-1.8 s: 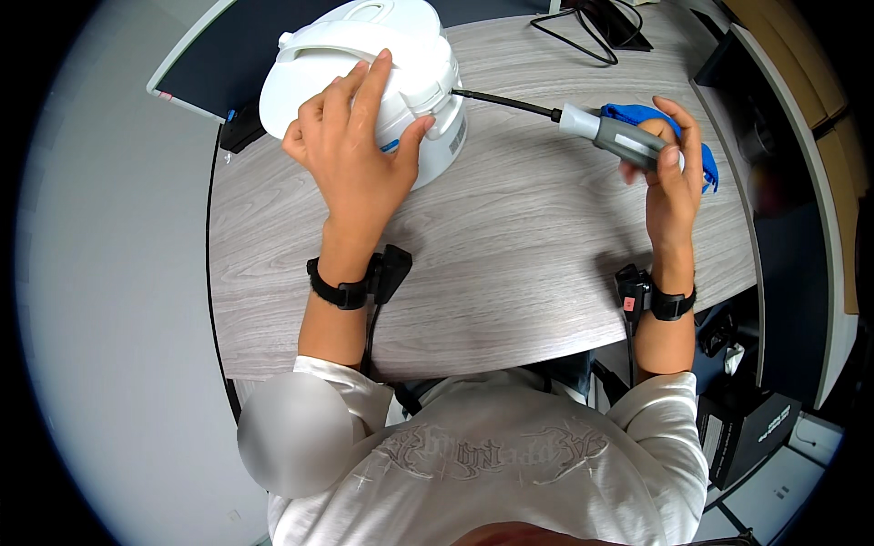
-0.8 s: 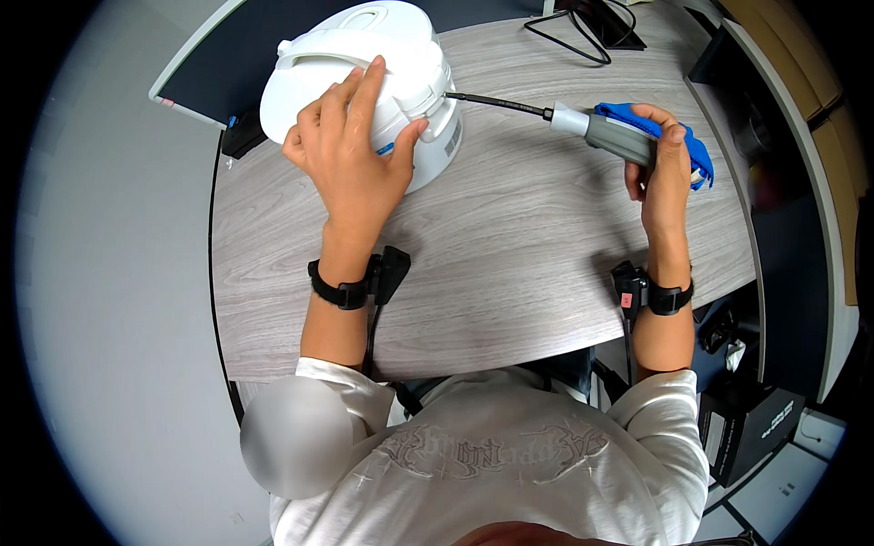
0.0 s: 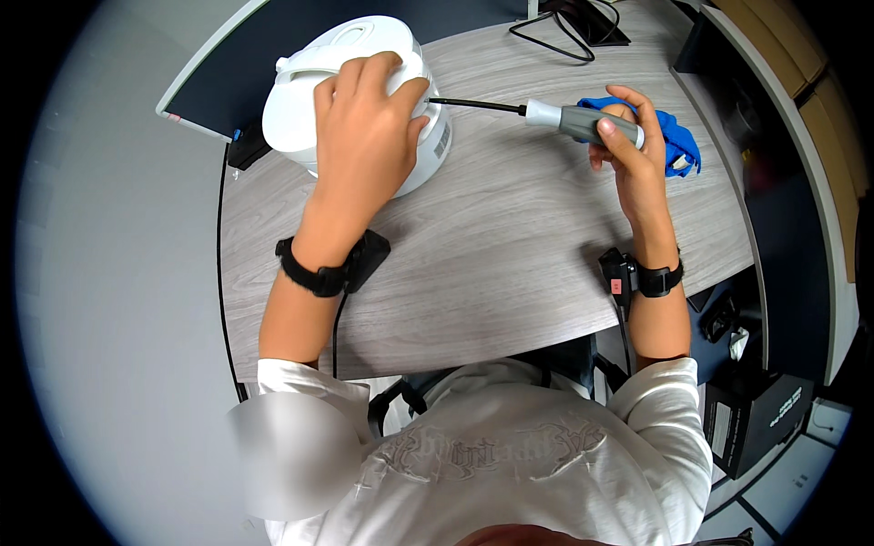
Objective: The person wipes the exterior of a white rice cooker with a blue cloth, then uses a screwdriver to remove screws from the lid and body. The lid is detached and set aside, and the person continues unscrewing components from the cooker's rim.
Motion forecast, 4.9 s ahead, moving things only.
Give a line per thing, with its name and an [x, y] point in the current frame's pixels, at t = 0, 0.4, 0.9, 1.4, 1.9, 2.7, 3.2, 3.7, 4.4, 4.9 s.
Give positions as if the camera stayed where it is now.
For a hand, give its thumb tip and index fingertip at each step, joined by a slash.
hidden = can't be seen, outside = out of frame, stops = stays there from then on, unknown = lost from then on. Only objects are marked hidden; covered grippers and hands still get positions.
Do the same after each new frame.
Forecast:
gray-handled screwdriver: [542, 113] [576, 127] [576, 126] [675, 131] [696, 161] [614, 134] [430, 125] [496, 126] [469, 137] [469, 137]
white rice cooker body: [418, 150] [418, 150] [418, 150] [418, 150] [418, 150] [418, 150] [418, 150] [418, 150] [387, 145] [378, 155]
white plastic hinge cover: [433, 126] [433, 126] [433, 126] [433, 126] [433, 126] [433, 126] [433, 126] [433, 126] [425, 122] [416, 136]
left hand: [419, 120]/[426, 85] [415, 100]/[428, 88] [422, 89]/[429, 84] [526, 128]/[525, 130] [639, 209]/[636, 206] [569, 202]/[577, 172] [405, 151]/[384, 110] [495, 185]/[490, 149] [414, 154]/[379, 106] [381, 149]/[346, 112]
right hand: [600, 116]/[603, 92] [604, 110]/[600, 98] [623, 104]/[614, 99] [724, 142]/[709, 137] [702, 180]/[697, 177] [652, 148]/[648, 147] [545, 132]/[536, 114] [538, 140]/[543, 119] [510, 117]/[521, 86] [468, 122]/[466, 87]

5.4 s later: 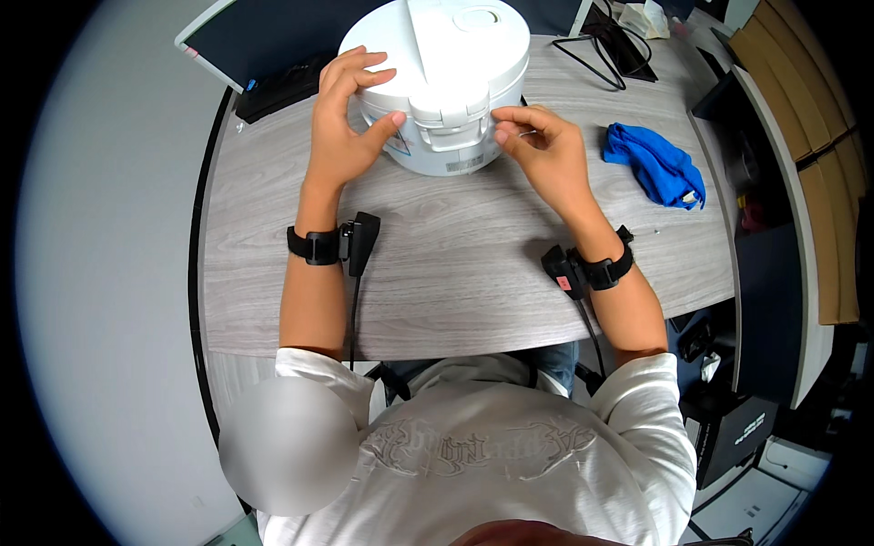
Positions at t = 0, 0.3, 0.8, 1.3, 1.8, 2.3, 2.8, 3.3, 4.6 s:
white plastic hinge cover: [452, 132] [454, 134] [458, 137] [457, 139] [456, 141] [453, 141] [450, 150] [569, 182] [668, 202]
left hand: [405, 114]/[395, 76] [387, 111]/[372, 81] [426, 141]/[415, 132] [427, 138]/[418, 133] [424, 140]/[416, 134] [416, 148]/[409, 141] [419, 159]/[410, 149] [520, 195]/[530, 159] [636, 222]/[652, 179]
right hand: [495, 136]/[491, 115] [495, 141]/[491, 121] [489, 144]/[491, 124] [484, 137]/[492, 123] [483, 134]/[492, 123] [480, 140]/[488, 131] [480, 146]/[488, 133] [599, 199]/[602, 186] [670, 226]/[670, 217]

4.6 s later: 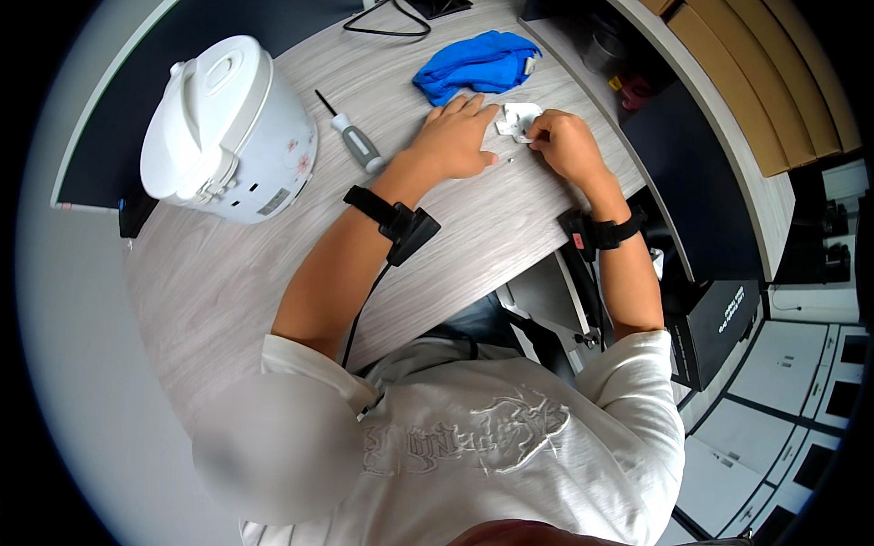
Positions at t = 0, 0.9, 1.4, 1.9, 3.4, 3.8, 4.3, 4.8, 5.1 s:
white rice cooker body: [255, 157] [255, 157] [256, 174] [253, 195] [253, 210] stops
white rice cooker lid: [199, 117] [199, 117] [205, 116] [202, 134] [213, 141] stops
left hand: [491, 158]/[493, 106] [212, 206]/[181, 186] [271, 185]/[165, 159] [235, 203]/[162, 180] [201, 224]/[153, 180] [195, 229]/[153, 177] stops
right hand: [536, 143]/[532, 135] [297, 117]/[273, 84] [277, 138]/[259, 59] [265, 167]/[244, 91] [287, 154]/[243, 82] [288, 151]/[236, 77] [288, 152]/[255, 68] [283, 147]/[268, 52] [284, 146]/[274, 43]

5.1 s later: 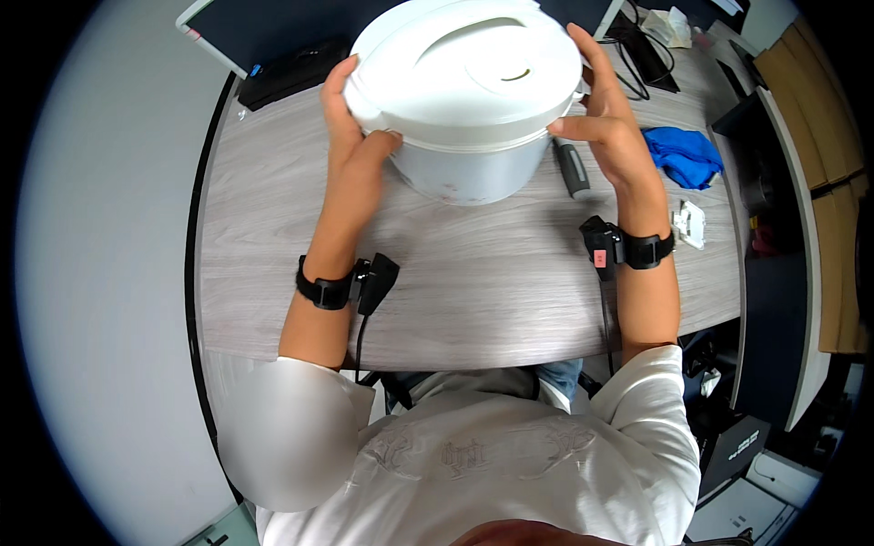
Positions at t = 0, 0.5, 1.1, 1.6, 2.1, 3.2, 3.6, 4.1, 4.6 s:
white rice cooker body: [467, 164] [469, 167] [467, 177] stops
white rice cooker lid: [464, 70] [471, 68] [479, 75] [484, 76] [479, 78] [472, 74] [465, 73] [397, 72] [187, 194]
left hand: [392, 139]/[358, 55] [377, 134]/[346, 57] [370, 135]/[348, 55] [371, 130]/[346, 51] [395, 154]/[345, 52] [404, 147]/[347, 50] [406, 150]/[348, 49] [377, 159]/[314, 40] [129, 226]/[172, 171]
right hand: [550, 132]/[570, 30] [543, 138]/[565, 34] [551, 148]/[565, 37] [558, 138]/[567, 39] [566, 135]/[568, 43] [574, 127]/[569, 35] [576, 123]/[568, 33] [567, 114]/[583, 13] [287, 170]/[299, 126]

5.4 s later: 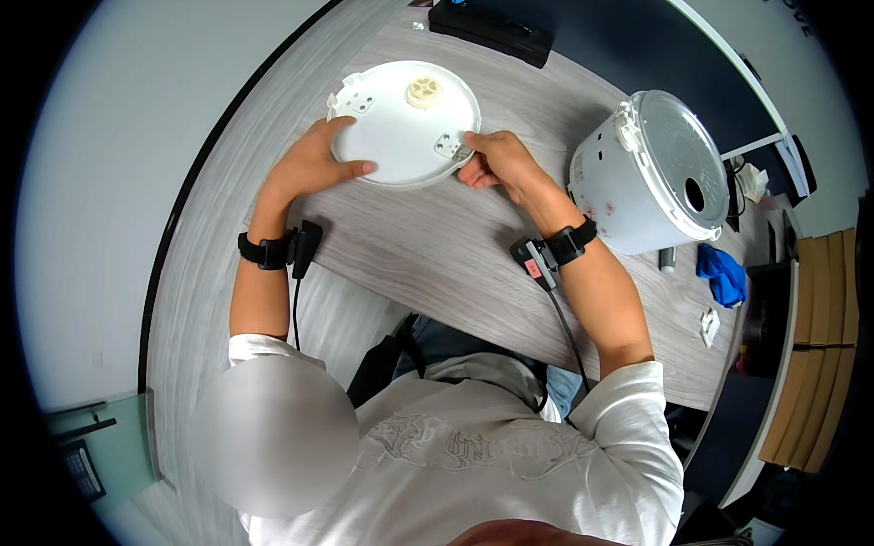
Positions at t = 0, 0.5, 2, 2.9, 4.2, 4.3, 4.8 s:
gray-handled screwdriver: [668, 253] [668, 253] [691, 227] [743, 150] [747, 143] [747, 145] [731, 148]
white rice cooker lid: [406, 123] [402, 119] [456, 110] stops
left hand: [370, 169]/[350, 121] [365, 180]/[344, 127] [650, 187]/[670, 176] [685, 185]/[694, 172] [684, 183]/[705, 164] [683, 184]/[704, 166] [679, 187]/[675, 178]
right hand: [465, 132]/[460, 161] [465, 129]/[458, 155] [707, 255]/[720, 244] [808, 122]/[793, 96] [789, 127]/[781, 95] [793, 130]/[783, 94] [759, 132]/[763, 91]

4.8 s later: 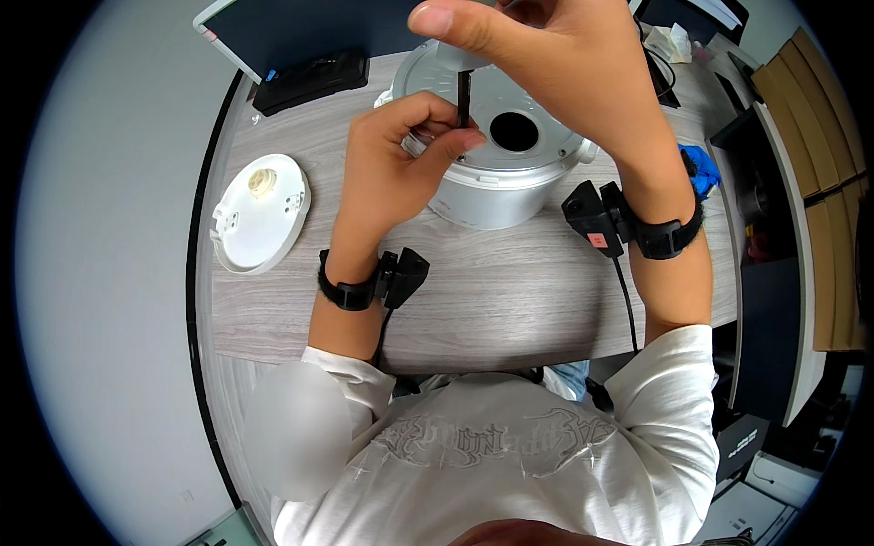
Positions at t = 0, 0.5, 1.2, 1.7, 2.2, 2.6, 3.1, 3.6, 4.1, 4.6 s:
gray-handled screwdriver: [463, 57] [465, 49] [486, 28] [447, 29] [444, 28] [451, 24] [454, 33] [466, 35] [470, 24] [465, 20]
left hand: [477, 137]/[464, 133] [472, 133]/[475, 124] [475, 131]/[482, 122] [469, 132]/[467, 126] [470, 135]/[459, 135] [470, 134]/[465, 131] [470, 135]/[474, 131] [470, 142]/[473, 131] [464, 147]/[467, 129] [456, 153]/[473, 128]
right hand: [411, 24]/outside [457, 15]/outside [433, 32]/outside [411, 41]/outside [424, 50]/outside [421, 40]/outside [447, 27]/outside [450, 19]/outside [442, 31]/outside [444, 34]/outside

